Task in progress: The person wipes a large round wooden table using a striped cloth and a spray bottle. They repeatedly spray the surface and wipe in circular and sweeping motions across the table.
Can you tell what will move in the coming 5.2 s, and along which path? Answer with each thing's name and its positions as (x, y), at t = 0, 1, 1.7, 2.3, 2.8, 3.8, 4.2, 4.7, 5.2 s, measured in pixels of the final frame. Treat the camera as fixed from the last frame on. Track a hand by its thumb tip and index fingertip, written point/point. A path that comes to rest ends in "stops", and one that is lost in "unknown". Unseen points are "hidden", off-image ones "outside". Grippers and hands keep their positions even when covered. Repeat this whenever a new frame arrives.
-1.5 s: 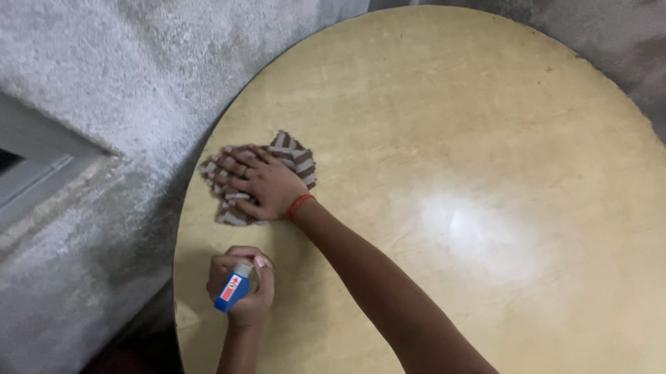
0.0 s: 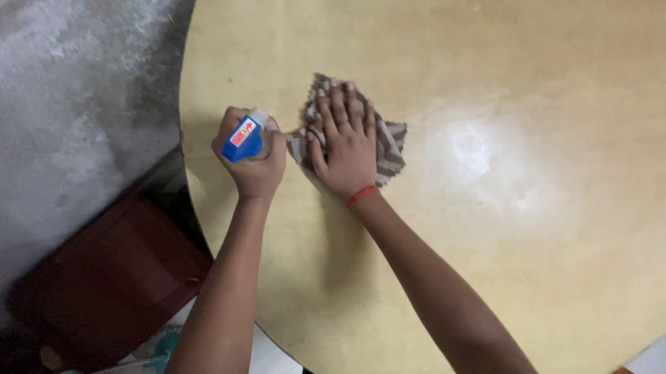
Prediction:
brown and white striped cloth: (347, 133) (414, 176) (586, 164) (650, 184) (601, 245) outside outside outside outside
spray bottle with blue trigger head: (248, 139) (320, 135) (391, 132) (510, 152) (566, 129) (623, 69) (608, 72) (651, 67) (642, 104)
left hand: (272, 125)/(258, 125) (344, 122)/(331, 126) (418, 122)/(389, 110) (529, 140)/(516, 143) (582, 123)/(571, 121) (640, 64)/(631, 65) (630, 62)/(633, 59) outside (652, 78)/(647, 79)
right hand: (311, 140)/(321, 93) (380, 190)/(383, 146) (549, 152)/(586, 116) (614, 172)/(646, 138) (559, 257)/(562, 207) (649, 141)/outside outside outside outside

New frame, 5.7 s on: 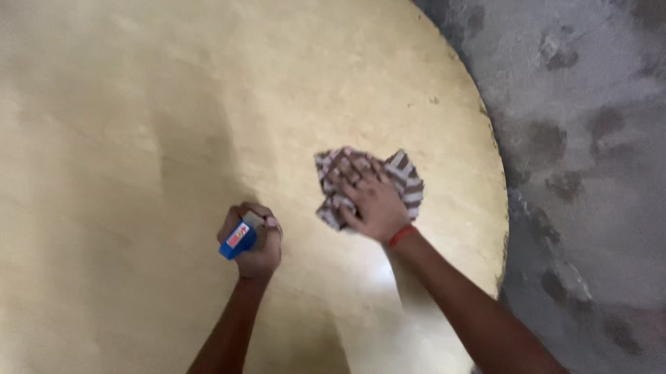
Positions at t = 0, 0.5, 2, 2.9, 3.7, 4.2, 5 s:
brown and white striped cloth: (368, 189) (430, 136) (293, 178) (199, 343) outside (15, 189) (120, 252)
spray bottle with blue trigger head: (243, 236) (246, 237) outside outside outside outside outside
left hand: (271, 216)/(264, 218) (269, 216)/(256, 218) outside outside outside outside outside
right hand: (341, 207)/(331, 172) (399, 129)/(422, 94) (262, 189)/(263, 151) outside/(152, 367) outside outside (102, 297)/(77, 254)

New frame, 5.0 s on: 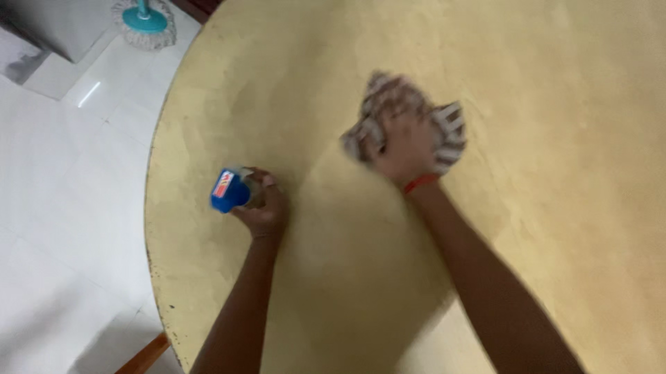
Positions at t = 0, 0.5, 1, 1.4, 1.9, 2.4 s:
brown and white striped cloth: (404, 127) (489, 289) (484, 161) (391, 156) (527, 202) (463, 253)
spray bottle with blue trigger head: (238, 190) (251, 178) (247, 166) (252, 165) (295, 176) (321, 218)
left hand: (267, 180)/(240, 170) (283, 176)/(267, 163) (280, 160)/(253, 155) (283, 167)/(254, 163) (321, 180)/(296, 172) (342, 218)/(313, 205)
right hand: (365, 139)/(382, 99) (445, 292)/(467, 252) (452, 140)/(499, 121) (351, 168)/(364, 129) (489, 196)/(511, 162) (431, 271)/(422, 232)

